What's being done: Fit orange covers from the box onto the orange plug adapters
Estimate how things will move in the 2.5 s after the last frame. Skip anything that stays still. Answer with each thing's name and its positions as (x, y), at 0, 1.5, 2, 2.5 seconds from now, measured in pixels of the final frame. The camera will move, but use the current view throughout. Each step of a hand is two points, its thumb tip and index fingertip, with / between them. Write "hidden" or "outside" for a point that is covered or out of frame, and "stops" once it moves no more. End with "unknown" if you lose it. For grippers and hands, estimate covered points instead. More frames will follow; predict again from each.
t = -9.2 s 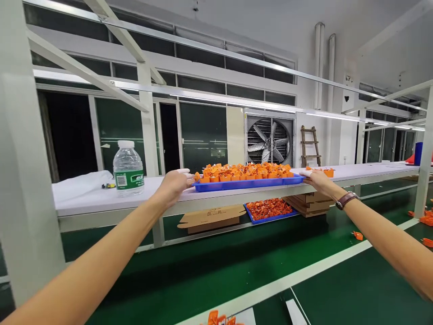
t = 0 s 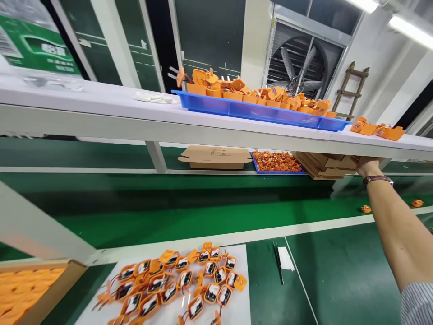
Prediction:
flat cardboard box with lid: hidden (392, 169) outside outside

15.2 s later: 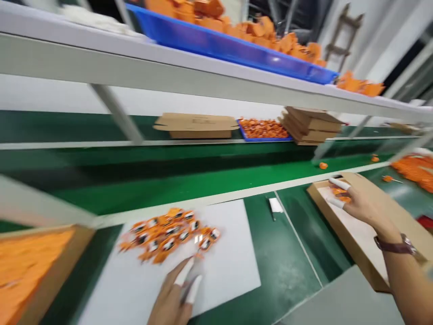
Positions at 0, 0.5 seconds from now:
right hand: (326, 198)/(325, 183) (203, 255)/(186, 229)

